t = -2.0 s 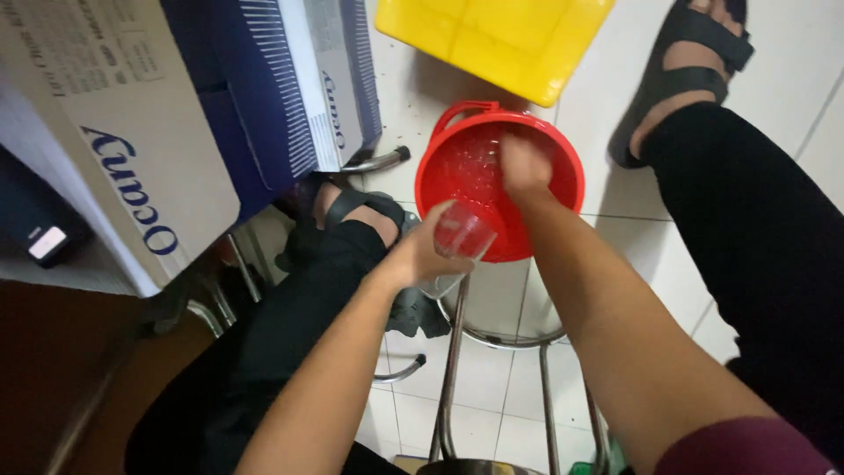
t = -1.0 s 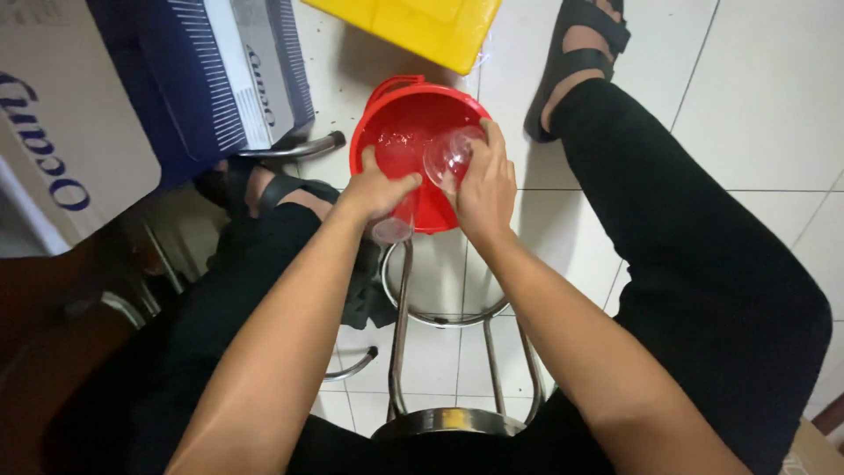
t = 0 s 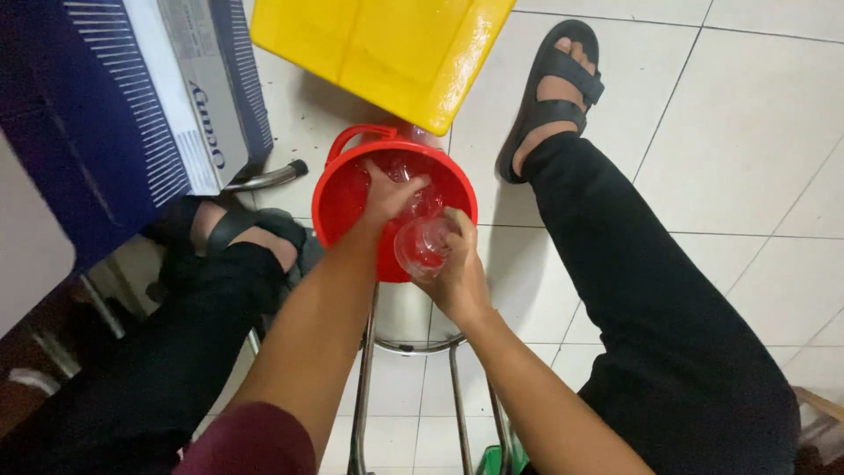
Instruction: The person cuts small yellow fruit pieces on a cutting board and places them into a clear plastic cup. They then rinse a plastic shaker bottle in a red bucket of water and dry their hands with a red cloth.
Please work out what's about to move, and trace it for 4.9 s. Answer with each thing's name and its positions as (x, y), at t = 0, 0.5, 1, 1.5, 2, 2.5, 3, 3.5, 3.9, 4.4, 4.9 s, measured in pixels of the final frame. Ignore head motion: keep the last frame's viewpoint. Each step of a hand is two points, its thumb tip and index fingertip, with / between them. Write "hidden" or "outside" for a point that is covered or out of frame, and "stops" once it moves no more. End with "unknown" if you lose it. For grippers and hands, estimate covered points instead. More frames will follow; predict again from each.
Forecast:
clear plastic shaker body: (414, 193) (364, 268) (339, 297) (336, 301) (336, 325) (330, 324) (326, 342) outside outside outside outside
clear domed shaker lid: (425, 247) (423, 239) (419, 170) (355, 203) (406, 230) (396, 257) (397, 294) (375, 426) outside outside hidden
left hand: (433, 179)/(378, 157) (397, 241)/(362, 228) (372, 303)/(335, 243) (376, 305)/(335, 245) (376, 336)/(328, 273) (359, 339)/(317, 283) (361, 356)/(313, 294) outside/(320, 384) outside outside outside
right hand: (407, 265)/(443, 232) (402, 245)/(444, 214) (408, 173)/(411, 150) (356, 219)/(378, 206) (402, 247)/(411, 214) (398, 276)/(388, 226) (380, 302)/(397, 246) (350, 387)/(403, 311) outside outside outside

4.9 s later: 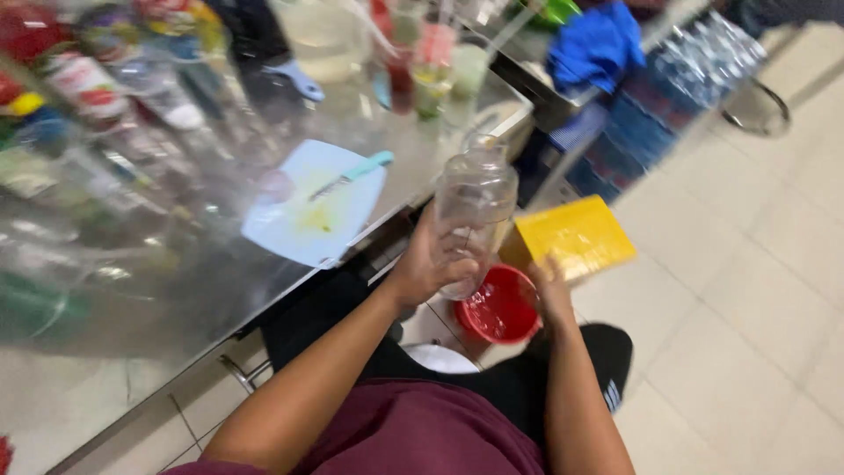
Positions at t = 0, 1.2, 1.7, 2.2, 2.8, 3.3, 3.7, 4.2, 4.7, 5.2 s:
clear plastic shaker body: (468, 240) (108, 201) hidden hidden hidden hidden hidden hidden hidden hidden
clear domed shaker lid: (480, 169) (62, 160) hidden hidden hidden hidden hidden hidden hidden hidden
small clear shaker cap: (272, 185) (319, 190) (517, 255) (547, 300) (505, 315) (471, 316) (494, 317) (495, 339) (542, 291) (591, 237)
red plastic bucket: (500, 305) (500, 305) (500, 305) (500, 305) (500, 305) (500, 305) (499, 308) (512, 313) (562, 277) (592, 215)
left hand: (478, 269)/(450, 191) (276, 240)/(217, 221) (522, 267)/(525, 222) (507, 285)/(508, 272) (531, 269)/(534, 263) (508, 275)/(505, 271) (480, 288)/(474, 283) (485, 299)/(489, 292) (520, 265)/(518, 260) (560, 216)/(555, 212)
right hand: (530, 273)/(542, 260) (310, 174)/(293, 158) (523, 248)/(529, 226) (556, 284)/(560, 284) (502, 304)/(509, 300) (484, 309)/(479, 301) (503, 306)/(499, 301) (504, 329)/(501, 323) (549, 289)/(542, 284) (594, 238)/(593, 225)

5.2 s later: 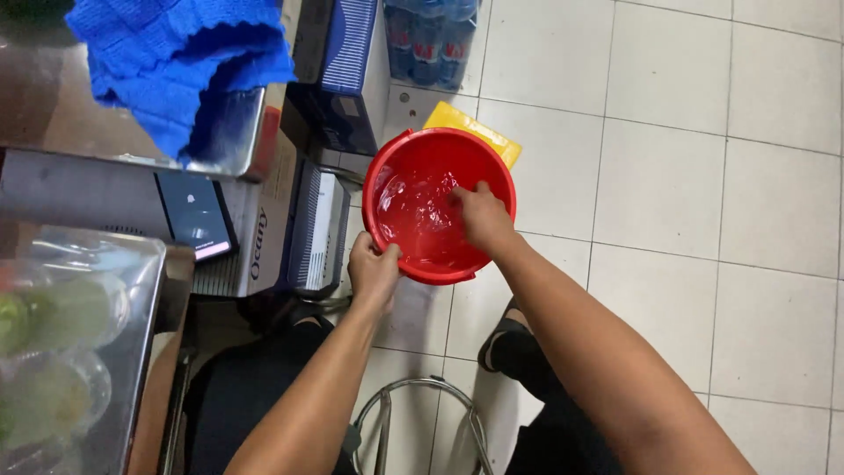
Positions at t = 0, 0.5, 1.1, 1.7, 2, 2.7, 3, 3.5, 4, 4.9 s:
small clear shaker cap: (460, 201) hidden hidden hidden hidden (443, 226) (448, 208) (452, 227) (447, 283) hidden
red plastic bucket: (439, 205) (442, 187) (439, 185) (439, 185) (441, 183) (442, 186) (436, 188) (412, 220) stops
left hand: (399, 251)/(390, 245) (403, 225)/(391, 217) (401, 221)/(387, 213) (405, 220)/(393, 214) (406, 216)/(395, 214) (400, 217)/(389, 216) (394, 223)/(382, 222) (400, 303)/(385, 282) outside unknown
right hand: (463, 224)/(451, 200) (430, 225)/(428, 214) (432, 191)/(424, 171) (428, 197)/(426, 174) (427, 196)/(434, 187) (431, 230)/(437, 224) (442, 215)/(438, 191) (436, 237)/(444, 210) (431, 284)/(432, 265) unknown

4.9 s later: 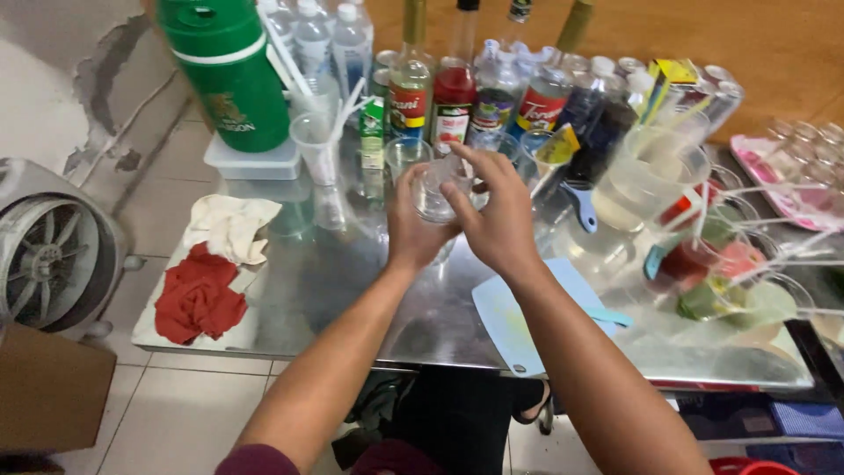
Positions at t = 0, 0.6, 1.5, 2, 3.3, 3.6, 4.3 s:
red cloth: (199, 296) (199, 296) (300, 296) (410, 328) (495, 320) (523, 340) (495, 334)
left hand: (472, 218)/(427, 167) (394, 231)/(362, 175) (287, 292)/(289, 285) (441, 325)/(439, 325) (524, 309)/(519, 320) (561, 355)/(554, 337) (516, 345)/(536, 315)
right hand: (449, 186)/(460, 145) (430, 196)/(444, 150) (374, 324)/(367, 296) (438, 335)/(424, 319) (569, 329)/(550, 324) (547, 332)/(516, 348) (515, 351)/(499, 341)

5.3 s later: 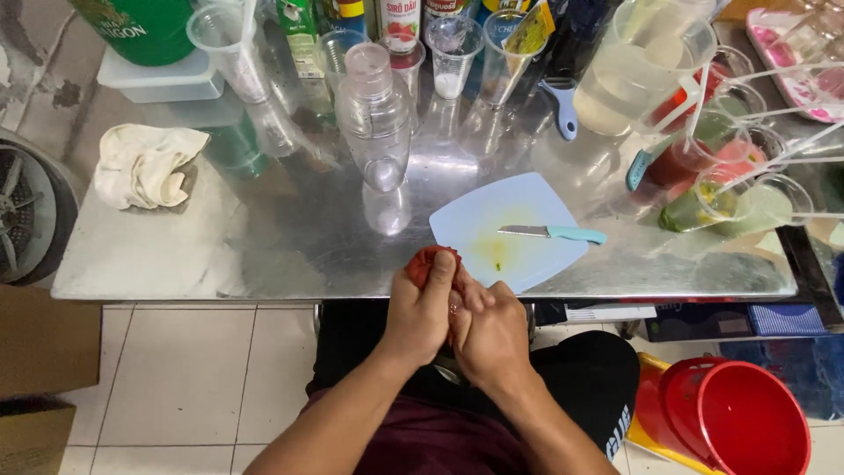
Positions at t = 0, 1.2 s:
red cloth: (430, 265) (362, 218)
left hand: (458, 247)/(464, 286) (387, 220)/(369, 226)
right hand: (452, 298)/(461, 308) (528, 312)/(522, 295)

